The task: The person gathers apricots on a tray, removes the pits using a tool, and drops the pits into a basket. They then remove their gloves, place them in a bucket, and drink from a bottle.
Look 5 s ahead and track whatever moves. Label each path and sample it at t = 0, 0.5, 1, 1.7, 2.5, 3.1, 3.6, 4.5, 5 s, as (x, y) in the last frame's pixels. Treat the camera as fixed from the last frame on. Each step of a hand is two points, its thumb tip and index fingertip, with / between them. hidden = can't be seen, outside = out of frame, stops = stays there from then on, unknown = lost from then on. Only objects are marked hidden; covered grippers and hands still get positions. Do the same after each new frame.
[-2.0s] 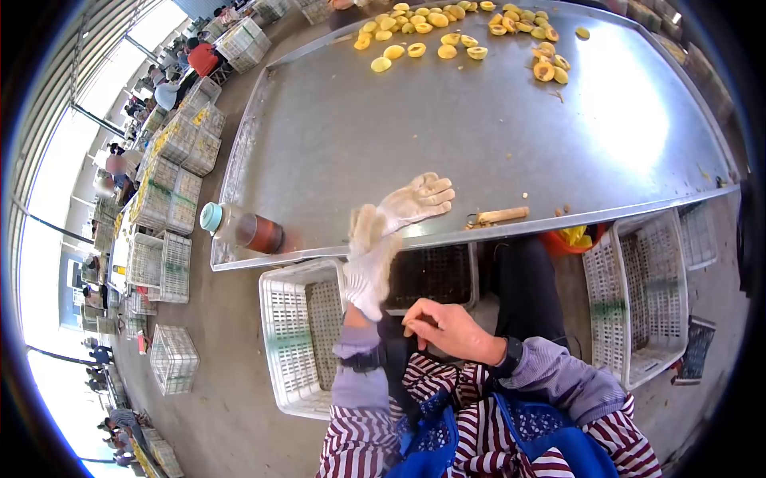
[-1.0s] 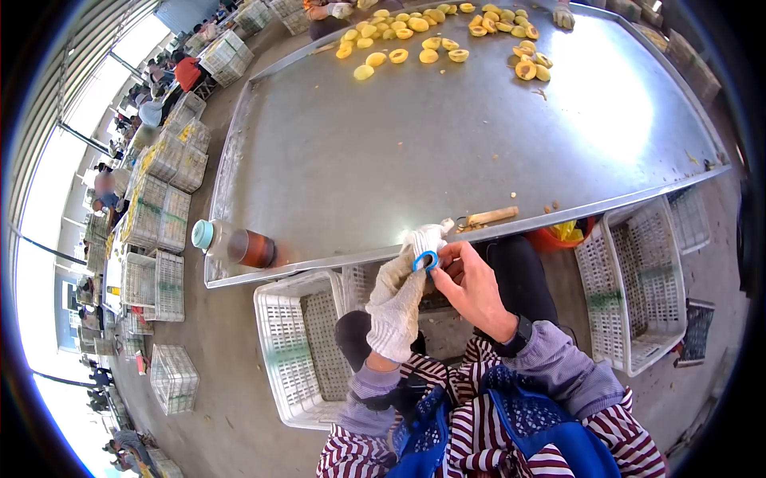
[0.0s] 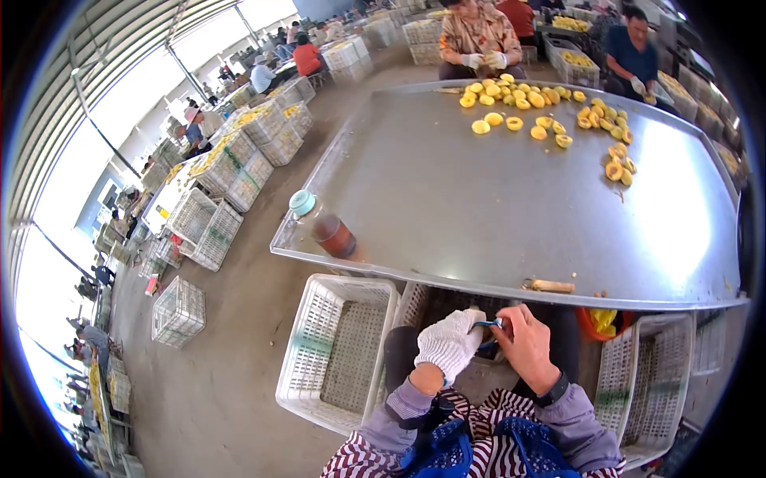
white knit glove with blue cuff: (486, 327) (488, 318) (496, 312) (501, 327) (524, 315) (542, 275) hidden hidden hidden
pile of apricot halves: (619, 165) (619, 165) (619, 165) (619, 165) (619, 165) (619, 165) (619, 165) (607, 170) (587, 165)
left hand: (480, 330)/(477, 316) (483, 327)/(481, 314) (497, 345)/(491, 332) (507, 366)/(508, 355) (528, 386)/(519, 375) (560, 371)/(558, 359) (503, 222)/(502, 201) (514, 152)/(512, 140) (513, 153)/(511, 140)
right hand: (493, 331)/(498, 322) (490, 340)/(493, 339) (501, 320)/(492, 319) (484, 331)/(462, 327) (553, 277)/(514, 282) (532, 253)/(509, 228) (594, 201)/(609, 187) (609, 158)/(613, 154) (588, 137)/(589, 137)

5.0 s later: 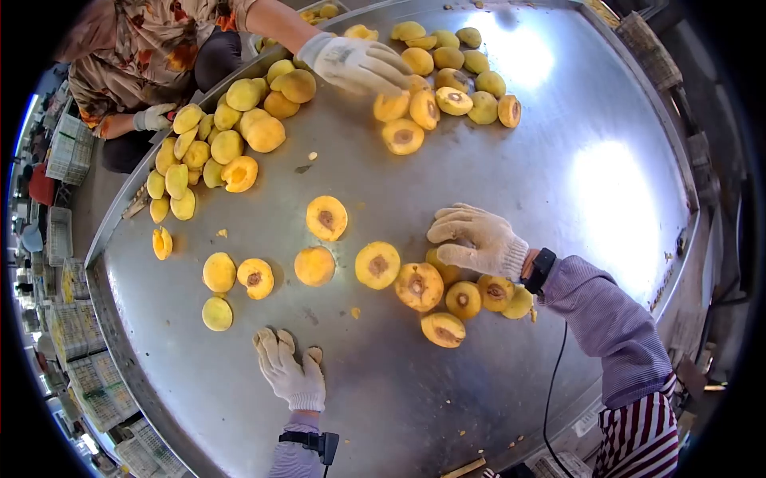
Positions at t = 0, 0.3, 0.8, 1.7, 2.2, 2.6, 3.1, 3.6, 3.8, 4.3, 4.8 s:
wooden-handled pitting tool: (463, 468) (463, 468) (463, 468) (463, 468) (463, 468) (463, 468) (445, 473) outside outside outside outside
pile of apricot halves: (452, 293) (445, 300) (410, 300) (436, 313) (415, 405) (396, 470) (411, 455) stops
left hand: (303, 355)/(282, 339) (303, 354)/(281, 335) (303, 353)/(280, 335) (314, 263)/(292, 241) (394, 404)/(394, 388) (369, 470)/(363, 460) outside outside outside/(430, 476) outside outside
right hand: (445, 244)/(440, 213) (393, 120)/(408, 95) (327, 254)/(325, 217) (476, 273)/(479, 234) (424, 406)/(416, 373) outside (456, 477)/(450, 473) outside outside outside outside

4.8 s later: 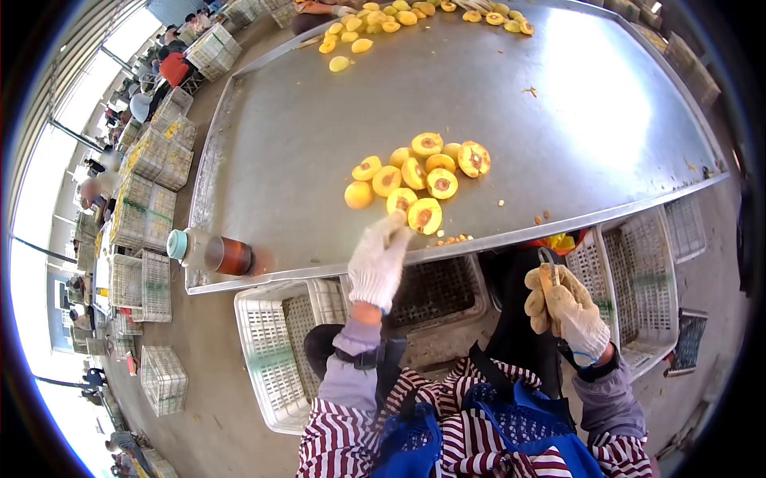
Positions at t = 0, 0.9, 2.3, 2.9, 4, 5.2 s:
wooden-handled pitting tool: (549, 284) (441, 233) (439, 240) (442, 223) (424, 297) (416, 306)
yellow apricot half: (424, 216) (420, 222) (435, 204) (322, 239) stops
yellow apricot half: (401, 202) (401, 202) (401, 202) (404, 198) (405, 277) (393, 287)
left hand: (416, 238)/(409, 224) (395, 200)/(408, 197) (399, 180)/(430, 179) (409, 200)/(387, 188) (368, 265)/(386, 236) (360, 275)/(376, 251)
right hand: (544, 285)/(527, 283) (444, 242)/(448, 227) (449, 234)/(444, 267) (443, 232)/(446, 243) (415, 315)/(434, 304) (407, 325)/(415, 300)

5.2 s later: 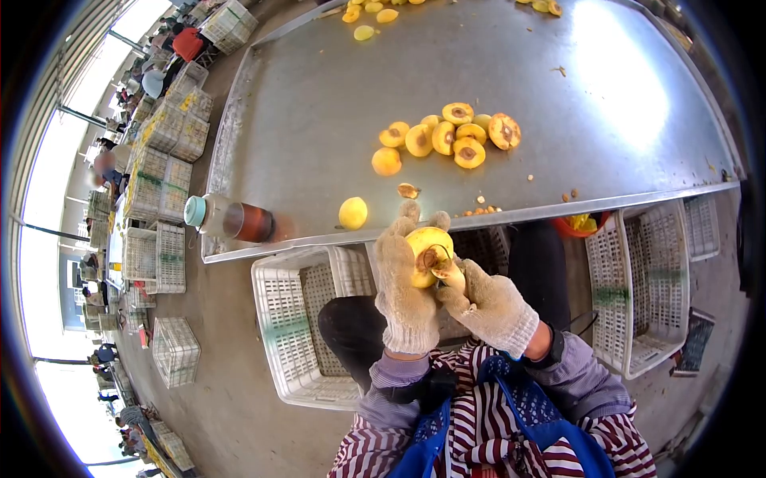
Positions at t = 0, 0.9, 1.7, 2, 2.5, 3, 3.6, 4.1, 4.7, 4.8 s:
wooden-handled pitting tool: (450, 274) (457, 259) (470, 219) (460, 219) (471, 231) (476, 234) (489, 232) (482, 224) (473, 218) (481, 197)
yellow apricot half: (429, 252) (465, 220) (395, 199) (378, 194) stops
yellow apricot half: (387, 161) (387, 161) (395, 149) (432, 200) (458, 208) (467, 208) (475, 209) (483, 202) (445, 198) (386, 190)
left hand: (399, 237)/(413, 213) (431, 197)/(468, 195) (403, 146)/(397, 144) (406, 172)/(427, 167) (444, 188)/(444, 175) (455, 188)/(457, 172) (484, 193)/(484, 176) (471, 174)/(486, 173) (428, 165)/(437, 165) (407, 178)/(398, 172)
right hand: (440, 293)/(448, 267) (469, 252)/(477, 297) (464, 227)/(456, 240) (454, 232)/(450, 228) (461, 240)/(454, 246) (466, 245)/(458, 247) (489, 240)/(488, 279) (488, 225)/(481, 264) (485, 212)/(473, 244) (490, 206)/(476, 237)

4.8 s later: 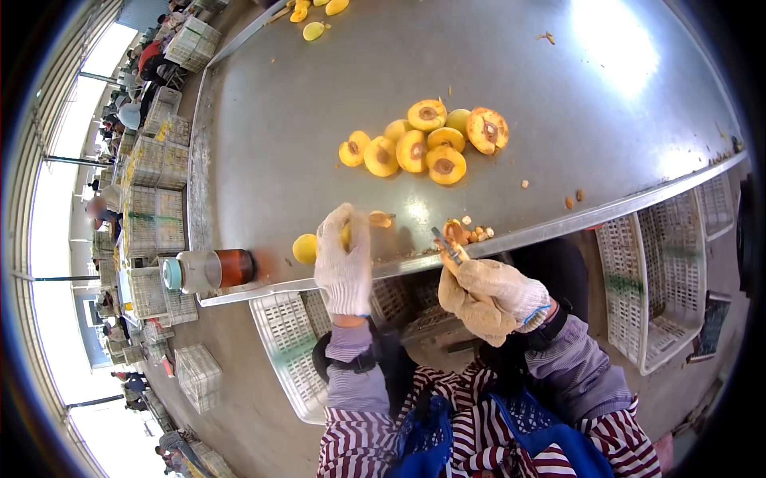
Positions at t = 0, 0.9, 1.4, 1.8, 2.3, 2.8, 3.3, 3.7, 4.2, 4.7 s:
wooden-handled pitting tool: (452, 255) (460, 253) (459, 272) (468, 268) (489, 250) (458, 275) (471, 276) (471, 279) (472, 282) (462, 308)
yellow apricot half: (346, 237) (369, 255) stops
yellow apricot half: (412, 151) (428, 232) (446, 247) (452, 252) (440, 263) (432, 256) (452, 247) (462, 251) (475, 255) (460, 265)
left hand: (365, 224)/(357, 213) (397, 212)/(421, 197) (430, 239)/(426, 210) (447, 237)/(437, 203) (448, 263)/(428, 229) (400, 247)/(414, 223) (452, 266)/(434, 226) (471, 267)/(468, 235) (471, 247)/(472, 223) (424, 233)/(460, 221)
right hand: (463, 269)/(448, 306) (446, 272)/(451, 255) (446, 287)/(441, 281) (457, 289)/(450, 292) (469, 267)/(462, 265) (446, 293)/(444, 269) (459, 294)/(455, 306) (470, 294)/(474, 317) (471, 299)/(480, 333) (465, 313)/(487, 341)

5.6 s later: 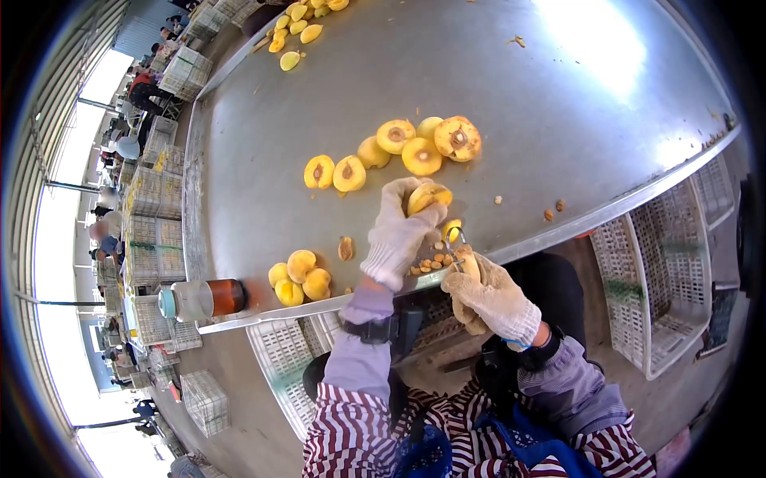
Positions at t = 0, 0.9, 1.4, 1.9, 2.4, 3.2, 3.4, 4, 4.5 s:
wooden-handled pitting tool: (468, 263) (443, 288) (461, 291) (451, 307) (446, 321) (438, 292) (446, 282) (462, 244) (451, 269)
yellow apricot half: (429, 200) (427, 272) (441, 279) (456, 287) (451, 298) (318, 254) stops
yellow apricot half: (349, 173) (349, 173) (349, 173) (349, 173) (349, 173) (349, 173) (349, 173) (437, 231) (415, 242)
left hand: (442, 208)/(418, 185) (402, 267)/(404, 237) (439, 271)/(431, 242) (436, 270)/(456, 249) (417, 261)/(461, 249) (393, 220)/(385, 202) (419, 209)/(419, 187) (438, 231)/(425, 192) (382, 227)/(410, 200)
right hand: (445, 281)/(440, 273) (429, 309)/(427, 293) (442, 316)/(442, 326) (450, 320)/(464, 349) (450, 328)/(438, 351) (431, 312)/(432, 334) (442, 297)/(437, 324) (460, 254)/(462, 248) (444, 285)/(449, 268)

